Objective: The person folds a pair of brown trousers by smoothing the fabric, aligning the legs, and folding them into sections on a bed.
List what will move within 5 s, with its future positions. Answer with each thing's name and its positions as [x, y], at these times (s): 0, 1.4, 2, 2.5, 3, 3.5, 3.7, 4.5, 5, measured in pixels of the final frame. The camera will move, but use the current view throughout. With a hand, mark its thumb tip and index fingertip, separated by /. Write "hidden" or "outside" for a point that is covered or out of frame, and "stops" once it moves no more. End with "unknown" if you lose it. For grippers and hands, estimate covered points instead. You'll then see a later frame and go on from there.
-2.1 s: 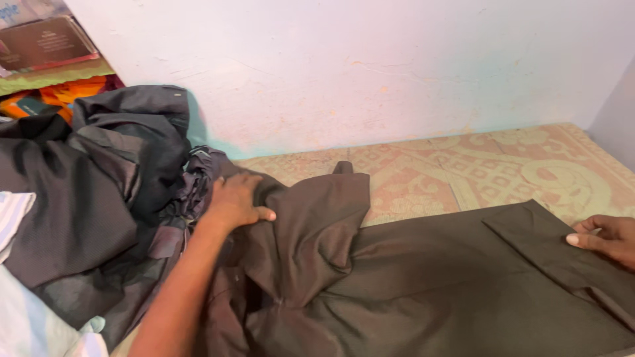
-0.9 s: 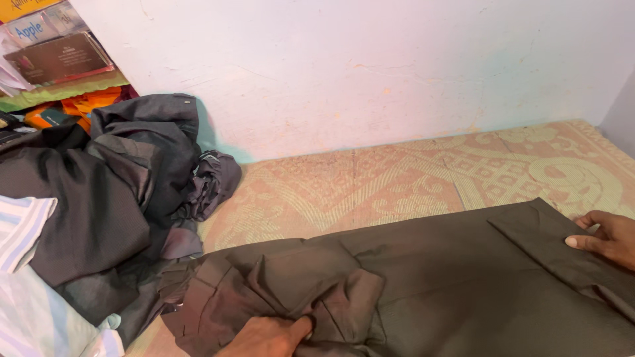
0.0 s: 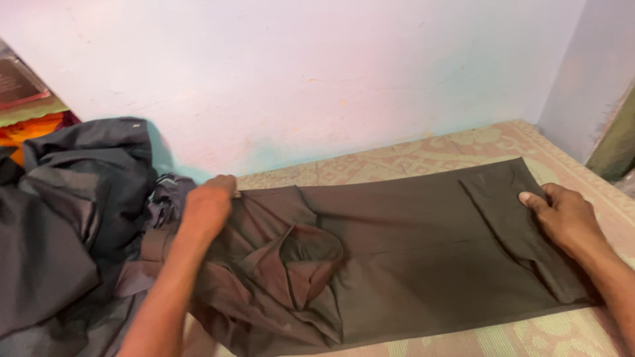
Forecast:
brown trousers: [372, 258] [374, 254] [378, 247] [372, 252] [371, 253] [366, 247] [368, 248] [353, 248] [346, 255]
left hand: [227, 193]/[231, 190] [320, 193]/[320, 191] [326, 199]/[322, 179] [286, 296]/[294, 282] [271, 240]/[267, 235] [222, 263]/[212, 239] [231, 258]/[222, 235] [129, 290]/[132, 258] [197, 337]/[193, 324]
right hand: [524, 198]/[535, 207] [520, 200]/[530, 205] [523, 200]/[538, 204] [520, 208]/[539, 211] [510, 210]/[519, 207] [460, 238]/[462, 207] [457, 248]/[455, 213] [433, 259]/[428, 218] [433, 262]/[429, 220]

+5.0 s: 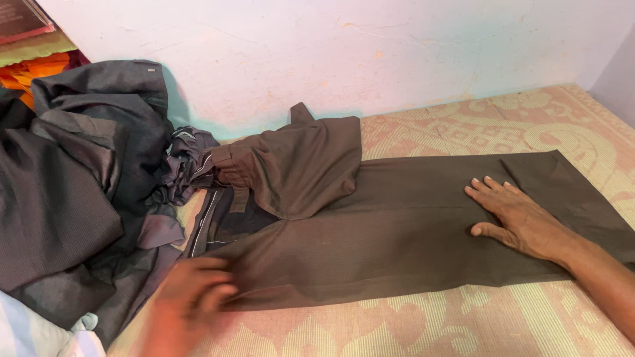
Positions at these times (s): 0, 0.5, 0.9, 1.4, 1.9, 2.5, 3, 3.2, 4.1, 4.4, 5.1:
brown trousers: [382, 220] [387, 219] [385, 222] [388, 230] [387, 227] [387, 233] [384, 234] [389, 232] [393, 229] [391, 238] [382, 242]
left hand: [229, 294]/[225, 281] [349, 298]/[343, 282] [330, 301]/[336, 298] [351, 328]/[356, 311] [433, 305]/[439, 294] [451, 313]/[464, 308] [454, 312]/[473, 303] [453, 314]/[477, 304] [460, 334]/[490, 320] [399, 227]/[405, 219] [252, 167]/[250, 161]
right hand: [473, 232]/[470, 188] [474, 231]/[470, 188] [476, 231]/[468, 190] [506, 225]/[509, 189] [582, 192]/[608, 194] [605, 189]/[626, 193] [576, 194]/[588, 193] [578, 179]/[581, 188] [606, 189]/outside [512, 212]/[523, 183] [462, 255]/[455, 203]

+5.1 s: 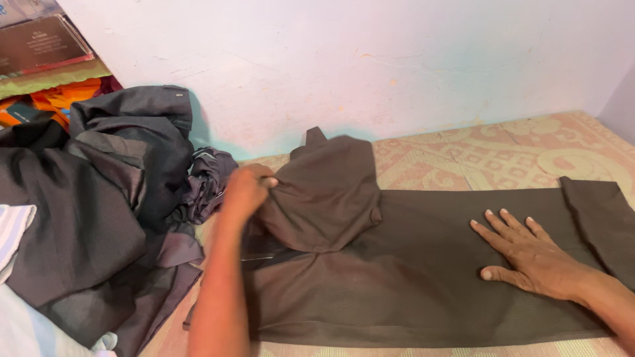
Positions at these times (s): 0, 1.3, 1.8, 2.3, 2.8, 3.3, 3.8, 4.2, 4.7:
left hand: [275, 183]/[272, 178] [237, 164]/[237, 144] [338, 250]/[328, 224] [307, 193]/[295, 172] [252, 224]/[287, 214] [350, 243]/[347, 242] [302, 221]/[284, 208] [277, 207]/[257, 199] [279, 212]/[264, 202]
right hand: [483, 275]/[474, 223] [353, 293]/[361, 230] [351, 296]/[353, 245] [355, 273]/[370, 253] [361, 273]/[354, 240] [392, 248]/[382, 208] [432, 219]/[436, 185] stops

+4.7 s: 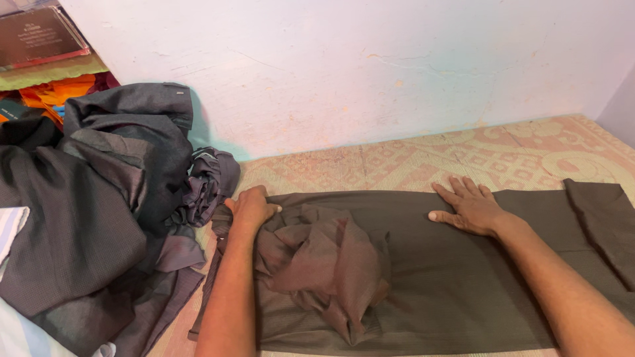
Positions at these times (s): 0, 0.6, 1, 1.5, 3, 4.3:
left hand: [279, 210]/[264, 201] [246, 208]/[222, 200] [226, 196]/[213, 191] [227, 200]/[211, 200] [218, 195]/[222, 197] [291, 157]/[283, 146]

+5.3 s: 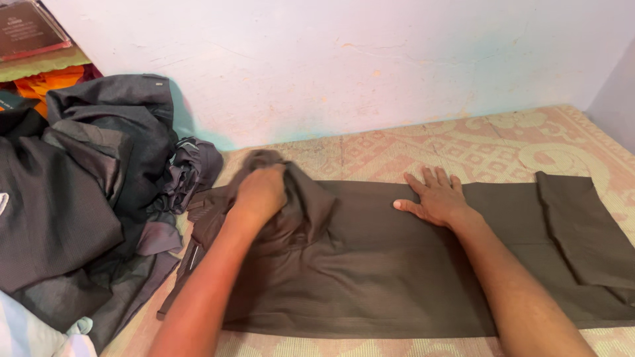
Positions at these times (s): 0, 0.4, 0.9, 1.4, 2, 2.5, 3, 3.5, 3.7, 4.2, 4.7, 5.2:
brown trousers: [379, 253] [383, 249] [378, 251] [377, 253] [365, 255] [372, 246] [373, 244] [372, 247] [380, 246] stops
left hand: [279, 186]/[282, 173] [313, 206]/[318, 195] [346, 348]/[343, 333] [328, 266]/[320, 257] [319, 251]/[311, 248] [338, 280]/[332, 275] [224, 233]/[199, 223] [253, 204]/[249, 172] [249, 221]/[244, 212] [224, 257]/[221, 243] [218, 250]/[213, 239] [206, 244]/[199, 236]
right hand: [396, 205]/[408, 173] [373, 212]/[371, 188] [370, 215]/[368, 189] [349, 244]/[357, 195] [415, 250]/[415, 206] [433, 256]/[439, 205] [332, 311]/[336, 236] [329, 316]/[338, 239] [330, 315]/[336, 239] [330, 314]/[336, 240] [328, 319]/[335, 241] [320, 340]/[304, 278]

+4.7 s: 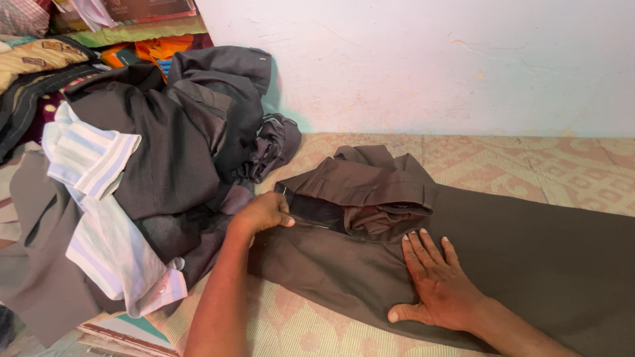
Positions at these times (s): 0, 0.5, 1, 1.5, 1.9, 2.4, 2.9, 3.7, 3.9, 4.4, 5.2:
brown trousers: [461, 256] [459, 256] [462, 261] [451, 260] [451, 262] [452, 262] [447, 257] [446, 252] stops
left hand: [288, 227]/[284, 216] [280, 218]/[274, 210] [283, 223]/[273, 220] [348, 254]/[357, 248] [387, 339]/[386, 321] [387, 356]/[386, 338] [465, 248]/[474, 214] [452, 260]/[444, 224] stops
right hand: [392, 318]/[409, 243] [383, 337]/[379, 272] outside/[308, 315] [395, 295]/[392, 293] [418, 245]/[430, 221] [404, 250]/[430, 217] [407, 254]/[421, 215] [587, 239]/[624, 207] [514, 267]/[535, 221] [448, 245]/[461, 202] outside/[530, 281]

